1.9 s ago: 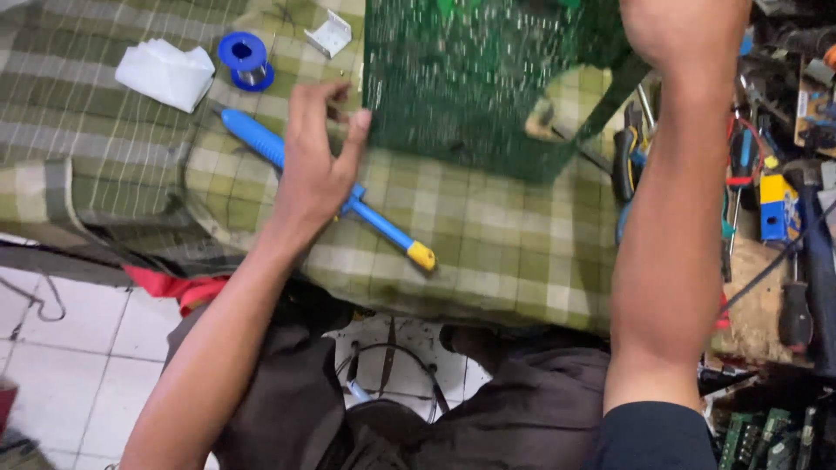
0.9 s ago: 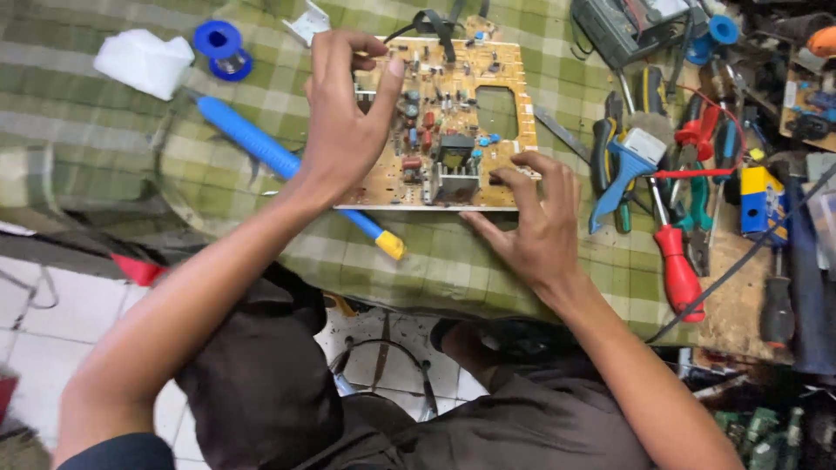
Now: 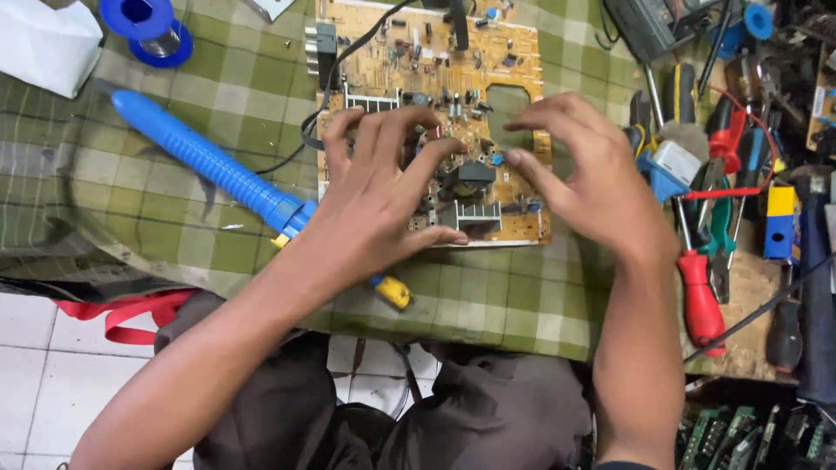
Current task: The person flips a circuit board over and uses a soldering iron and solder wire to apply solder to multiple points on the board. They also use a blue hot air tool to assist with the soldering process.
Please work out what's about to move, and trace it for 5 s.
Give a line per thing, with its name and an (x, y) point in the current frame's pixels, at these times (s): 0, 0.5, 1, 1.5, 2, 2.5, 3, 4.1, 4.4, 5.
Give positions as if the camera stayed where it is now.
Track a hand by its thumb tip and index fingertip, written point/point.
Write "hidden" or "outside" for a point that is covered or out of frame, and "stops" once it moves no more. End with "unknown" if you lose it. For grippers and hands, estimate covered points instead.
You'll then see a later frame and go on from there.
green and tan circuit board: (434, 124) (439, 103) (434, 99) (441, 85) (440, 72) (437, 99) (426, 101) (562, 39) (578, 40) (462, 77)
left hand: (462, 249)/(453, 145) (455, 184)/(428, 128) (447, 210)/(433, 144) (404, 185)/(433, 176) (395, 184)/(425, 204) (429, 210)/(441, 158) (406, 139)/(383, 112) (429, 203)/(386, 199) (392, 148)/(355, 192) (358, 110)/(360, 137)
right hand: (508, 158)/(508, 129) (497, 167)/(505, 155) (490, 215)/(487, 170) (477, 216)/(497, 195) (485, 199)/(507, 187) (472, 219)/(488, 184) (429, 217)/(496, 222) (563, 144)/(508, 195) (614, 125)/(531, 173) (427, 211)/(376, 261)

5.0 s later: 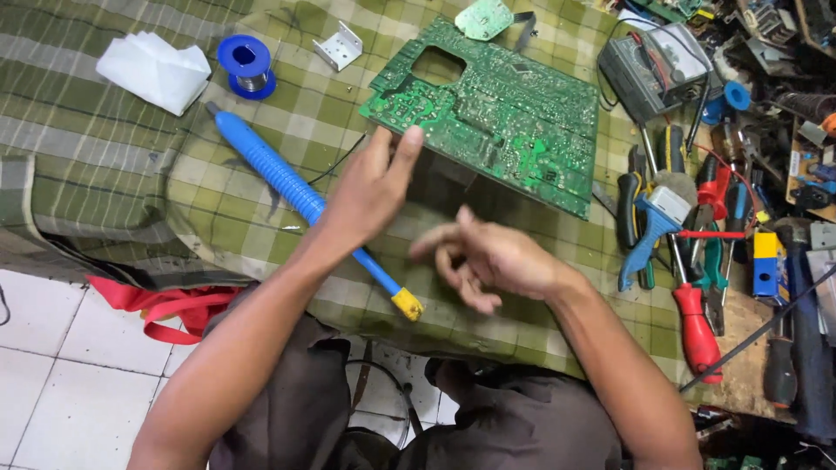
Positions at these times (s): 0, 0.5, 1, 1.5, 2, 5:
green and tan circuit board: (494, 115) (501, 123) (504, 122) (511, 115) stops
blue spool of solder wire: (247, 65) (247, 65) (247, 65) (249, 67) (240, 44) (400, 151)
left hand: (417, 131)/(409, 157) (425, 167)/(380, 200) (404, 126)/(377, 151) (305, 86)/(244, 24) (261, 68)/(231, 19) (405, 167)/(402, 134)
right hand: (461, 213)/(412, 258) (590, 156)/(611, 133) (523, 191)/(611, 125) (556, 190)/(626, 123) (626, 147)/(661, 118) unknown

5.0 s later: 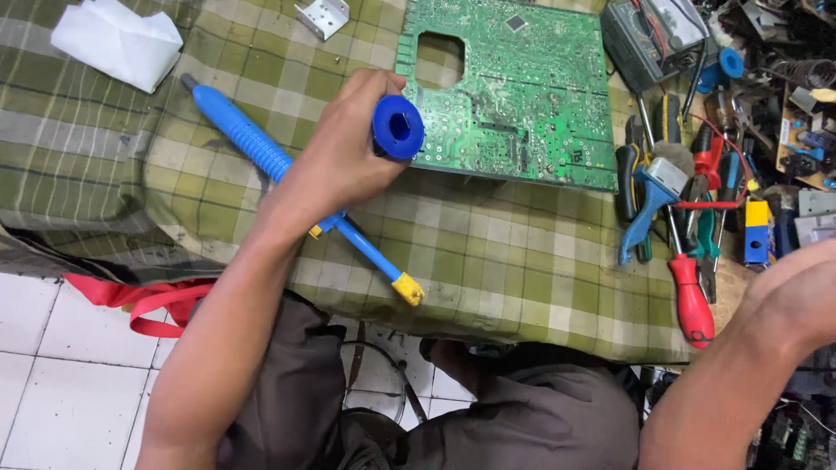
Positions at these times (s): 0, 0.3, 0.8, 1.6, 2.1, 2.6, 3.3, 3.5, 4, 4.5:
green and tan circuit board: (509, 89) (520, 96) (529, 106) (524, 112) stops
blue spool of solder wire: (397, 128) (428, 170) (472, 197) (490, 199) (490, 207) (494, 213) (496, 219) stops
orange-handled soldering iron: hidden (806, 175) (697, 272) (634, 278) (634, 279) (634, 278) (634, 283) (633, 283) (627, 285) (626, 288)
left hand: (408, 145)/(405, 110) (436, 190)/(441, 156) (469, 215)/(479, 182) (491, 185)/(494, 172) (465, 182)/(507, 170) (480, 181)/(510, 177) (492, 182)/(519, 178) (487, 179)/(518, 178) (490, 181)/(523, 176) (489, 179)/(524, 175)

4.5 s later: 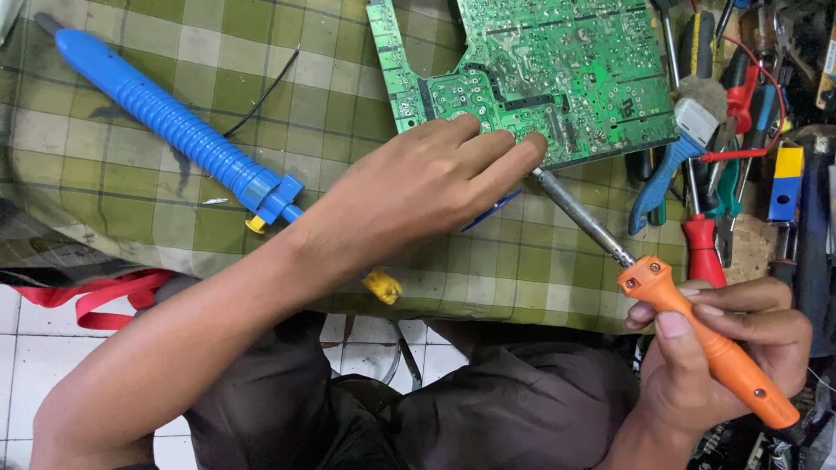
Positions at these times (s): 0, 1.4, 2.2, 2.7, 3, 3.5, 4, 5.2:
orange-handled soldering iron: (644, 278) (620, 293) (596, 308) (616, 309) (623, 294) (636, 285) stops
left hand: (475, 151)/(523, 147) (480, 152)/(524, 143) (480, 148)/(524, 144) (481, 152)/(527, 146) (495, 151)/(527, 143) (481, 147)/(526, 136) (485, 152)/(528, 139) (491, 155)/(534, 141)
right hand: (671, 308)/(708, 322) (634, 332)/(677, 343) (591, 345)/(628, 362) (628, 348)/(663, 365) (640, 332)/(683, 348) (657, 320)/(701, 334) (658, 319)/(696, 335) (651, 321)/(688, 339)

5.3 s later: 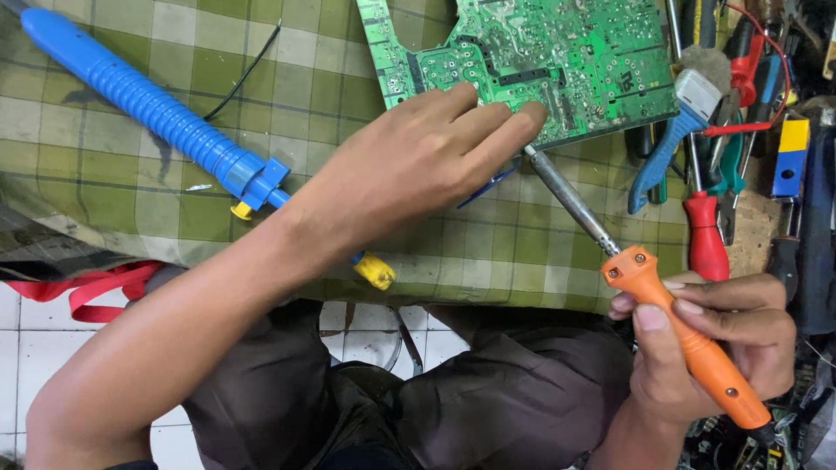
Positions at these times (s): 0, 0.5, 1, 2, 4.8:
blue spool of solder wire: (486, 184) (485, 185) (490, 183) (494, 174) (204, 12)
orange-handled soldering iron: (630, 268) (631, 269) (632, 267) (645, 255) (635, 268)
left hand: (482, 125)/(526, 118) (482, 130)/(526, 118) (486, 121)/(526, 116) (472, 118)/(524, 109) (383, 44)/outside
right hand: (650, 303)/(688, 320) (652, 303)/(691, 320) (655, 300)/(694, 317) (674, 286)/(712, 297) (659, 298)/(695, 313)

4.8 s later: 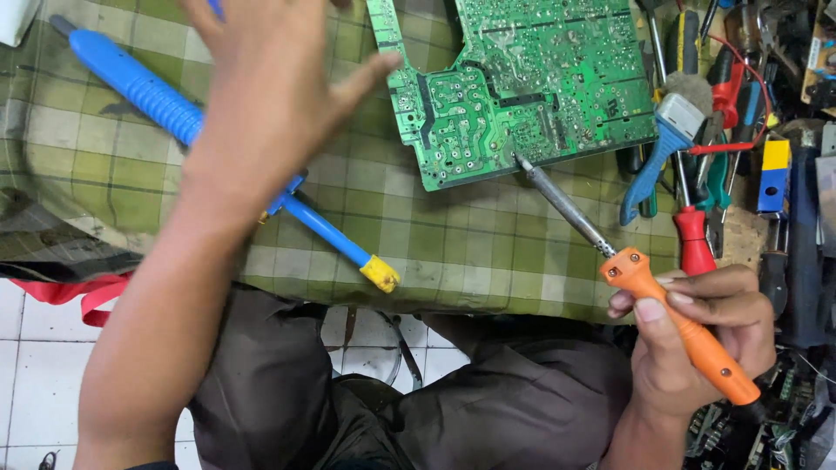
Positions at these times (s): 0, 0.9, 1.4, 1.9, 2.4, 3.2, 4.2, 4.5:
orange-handled soldering iron: (626, 269) (622, 264) (616, 272) (610, 276) (604, 281) (591, 292) (615, 276) (600, 285)
left hand: (394, 63)/outside (420, 102)/(357, 100) (424, 101)/(369, 91) (422, 102)/(367, 92) (421, 101)/(366, 91) (421, 101)/(364, 96) (426, 105)/(377, 87) (428, 106)/(376, 87)
right hand: (647, 296)/(682, 311) (643, 294)/(678, 310) (632, 305)/(667, 320) (622, 312)/(656, 325) (616, 318)/(646, 328) (595, 328)/(622, 342) (638, 310)/(667, 320) (610, 317)/(622, 327)

